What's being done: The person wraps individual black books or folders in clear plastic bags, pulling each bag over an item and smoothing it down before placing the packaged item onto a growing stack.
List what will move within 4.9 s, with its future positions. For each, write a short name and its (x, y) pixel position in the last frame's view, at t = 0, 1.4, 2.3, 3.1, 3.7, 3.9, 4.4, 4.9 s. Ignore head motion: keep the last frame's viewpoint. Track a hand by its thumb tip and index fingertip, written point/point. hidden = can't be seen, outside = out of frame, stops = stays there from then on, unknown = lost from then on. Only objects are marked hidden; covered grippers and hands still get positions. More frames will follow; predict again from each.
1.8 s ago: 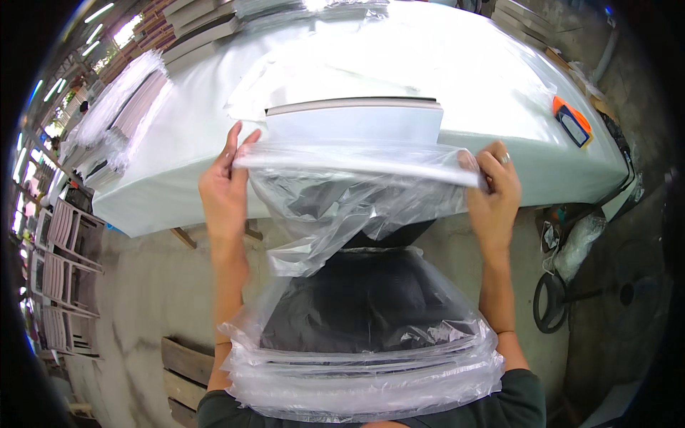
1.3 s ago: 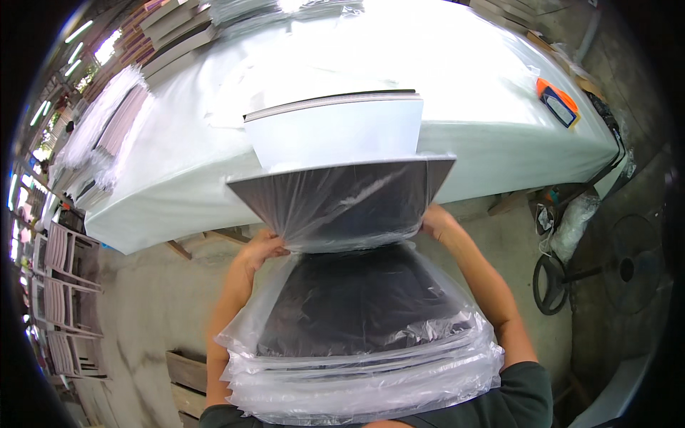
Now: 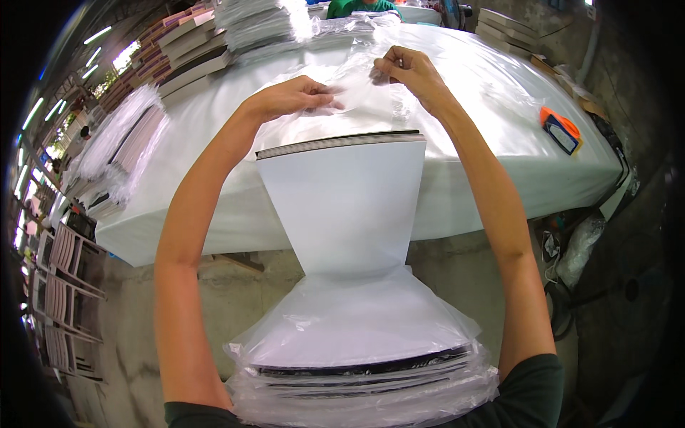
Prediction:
black and white flat panel: (348, 205) (348, 205) (348, 205) (349, 222) (350, 236) (349, 257) (350, 247) (355, 313)
clear plastic bag: (359, 94) (339, 313) (301, 254) (333, 221) (339, 227) (342, 220) (350, 244) (355, 319)
left hand: (337, 97)/(340, 94) (375, 198)/(394, 213) (282, 247)/(296, 233) (238, 183)/(228, 162) (283, 257)/(287, 253) (278, 253)/(284, 244) (297, 266)/(298, 259) (291, 287)/(289, 280)
right hand: (374, 62)/(381, 72) (377, 229)/(378, 211) (402, 199)/(385, 195) (438, 190)/(429, 146) (416, 226)/(416, 217) (427, 221)/(423, 207) (418, 245)/(419, 236) (433, 242)/(436, 238)

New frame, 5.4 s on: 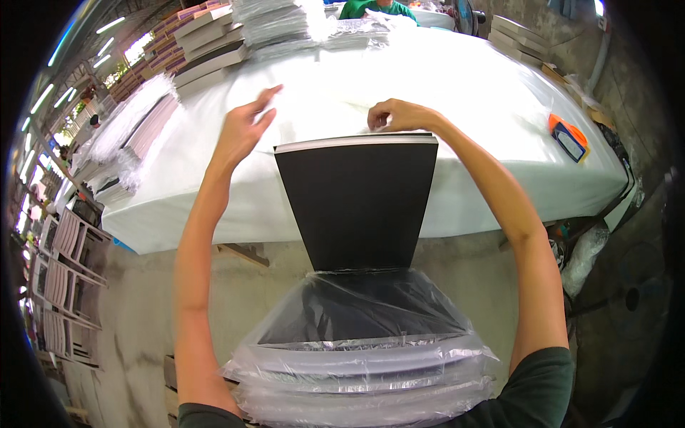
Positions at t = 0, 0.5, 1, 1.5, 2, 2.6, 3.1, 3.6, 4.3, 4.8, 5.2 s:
clear plastic bag: hidden (355, 96) (354, 97) (334, 93) (337, 95) (336, 86) (233, 38) (348, 211) (368, 249) (304, 241) (344, 256)
left hand: (275, 112)/(279, 91) (327, 99)/(332, 87) (329, 105)/(339, 86) (319, 85)/(322, 64) (330, 80)/(338, 75) (320, 78)/(331, 54) (179, 16)/outside (365, 182)/(382, 161) (348, 215)/(361, 228) (223, 197)/(246, 185) (257, 211)/(275, 205)
right hand: (382, 126)/(380, 123) (381, 92)/(385, 87) (371, 79)/(375, 87) (372, 116)/(377, 114) (358, 120)/(354, 105) (360, 125)/(357, 101) (367, 123)/(355, 108) (378, 216)/(369, 190) (401, 227)/(402, 221) (412, 211)/(398, 216) (444, 237)/(433, 222)

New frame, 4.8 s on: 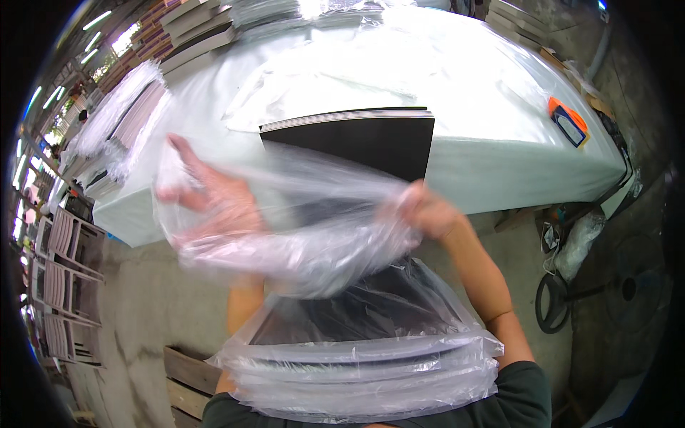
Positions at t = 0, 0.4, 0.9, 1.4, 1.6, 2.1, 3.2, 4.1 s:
black and white flat panel: (351, 163) (351, 163) (356, 204) (354, 215) (352, 216) (351, 242) (351, 204) (360, 297)
clear plastic bag: (294, 225) (337, 238) (344, 195) (351, 204) (348, 186) (350, 239) (351, 201) (360, 301)
clear plastic bag: hidden hidden hidden hidden hidden hidden (353, 61) (343, 74)
left hand: (208, 183)/(231, 169) (244, 195)/(264, 188) (241, 165)/(233, 146) (289, 237)/(294, 230) (273, 211)/(285, 200) (301, 262)/(307, 261) (332, 80)/(319, 53) (322, 62)/(323, 72)
right hand: (407, 190)/(392, 196) (441, 217)/(430, 201) (448, 170)/(447, 147) (423, 198)/(423, 190) (453, 176)/(439, 156) (417, 249)/(412, 238) (387, 53)/(387, 57) (420, 269)/(396, 241)

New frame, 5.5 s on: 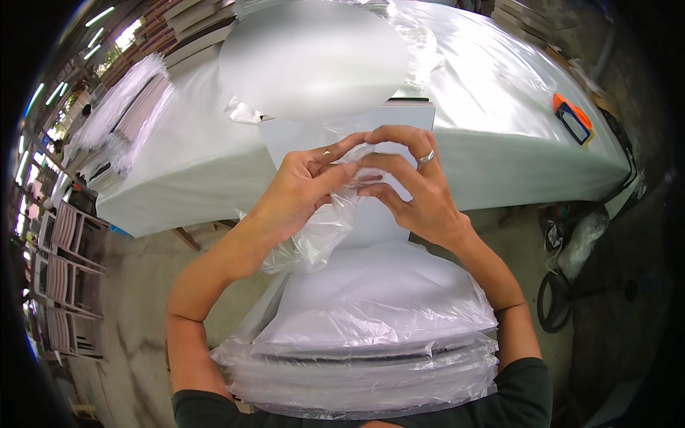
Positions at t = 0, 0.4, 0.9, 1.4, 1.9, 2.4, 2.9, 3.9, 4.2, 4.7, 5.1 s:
black and white flat panel: (355, 177) (355, 177) (355, 177) (355, 177) (355, 177) (355, 177) (355, 177) (355, 177) (355, 177) (355, 177) (343, 185)
clear plastic bag: (319, 223) (329, 216) (350, 187) (335, 190) (333, 204) (337, 204) (337, 202) (371, 204) (305, 209) (345, 202) (339, 165)
left hand: (350, 167)/(364, 140) (317, 148)/(337, 108) (309, 145)/(325, 124) (329, 152)/(345, 137) (338, 154)/(345, 135) (345, 160)/(350, 132) (348, 173)/(327, 118) (330, 206)/(322, 147) (204, 219)/(213, 182) (263, 183)/(274, 165) (231, 141)/(226, 125)
right hand: (370, 189)/(367, 161) (379, 222)/(357, 184) (396, 177)/(410, 176) (380, 179)/(389, 161) (357, 174)/(358, 155) (358, 181)/(365, 173) (358, 183)/(363, 174) (385, 160)/(400, 149) (427, 169)/(407, 177) (425, 190)/(417, 167) (451, 147)/(446, 132)

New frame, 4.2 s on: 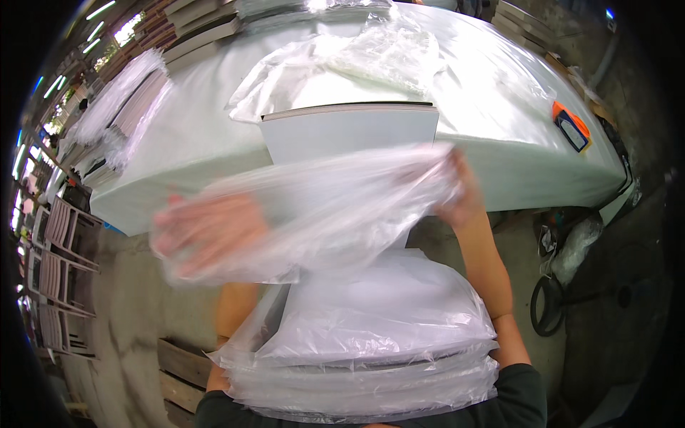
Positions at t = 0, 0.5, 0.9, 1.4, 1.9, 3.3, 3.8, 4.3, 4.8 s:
black and white flat panel: (351, 155) (351, 155) (351, 191) (355, 204) (353, 215) (357, 281) stops
clear plastic bag: (310, 214) (348, 207) (346, 170) (340, 198) (350, 212) (361, 285) stops
clear plastic bag: hidden hidden hidden hidden hidden hidden (349, 81) (351, 66) (387, 117)
left hand: (203, 220)/(213, 183) (263, 184)/(273, 167) (232, 141)/(226, 124) (220, 188)/(253, 167) (284, 224)/(293, 217) (251, 88)/(261, 68) (317, 89)/(321, 77) (326, 53)/(333, 57) (386, 108)/(408, 98)
right hand: (432, 176)/(412, 183) (426, 196)/(419, 172) (454, 155)/(450, 139) (434, 158)/(419, 152) (423, 207)/(418, 198) (430, 71)/(441, 76) (376, 56)/(380, 66) (380, 41)/(383, 55) (425, 12)/(426, 3)

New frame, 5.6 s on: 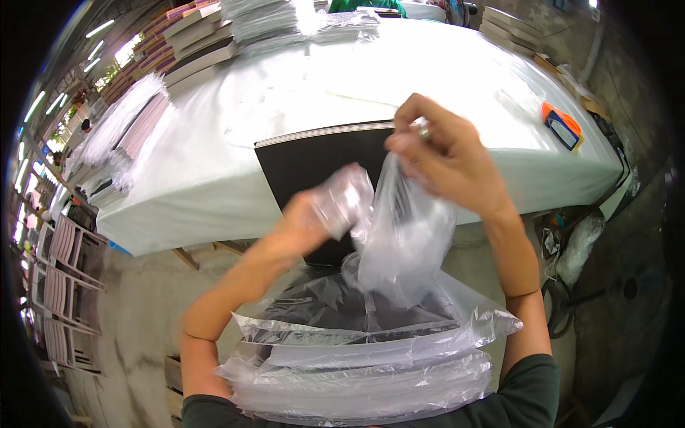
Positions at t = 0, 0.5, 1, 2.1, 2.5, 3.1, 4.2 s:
black and white flat panel: (326, 187) (326, 187) (326, 187) (326, 187) (326, 187) (348, 200) (361, 309)
clear plastic bag: (394, 225) (367, 209) (373, 255) (257, 234) (282, 254) (341, 188) (367, 312)
left hand: (352, 220)/(359, 203) (289, 158)/(289, 137) (314, 203)/(325, 228) (220, 197)/(228, 181) (208, 208)/(216, 189) (267, 181)/(264, 164) (302, 265)/(299, 266)
right hand: (389, 143)/(403, 141) (397, 127)/(420, 131) (407, 255)/(393, 230) (365, 240)/(369, 250) (377, 238)/(382, 250) (427, 157)/(423, 114) (422, 245)/(425, 242)

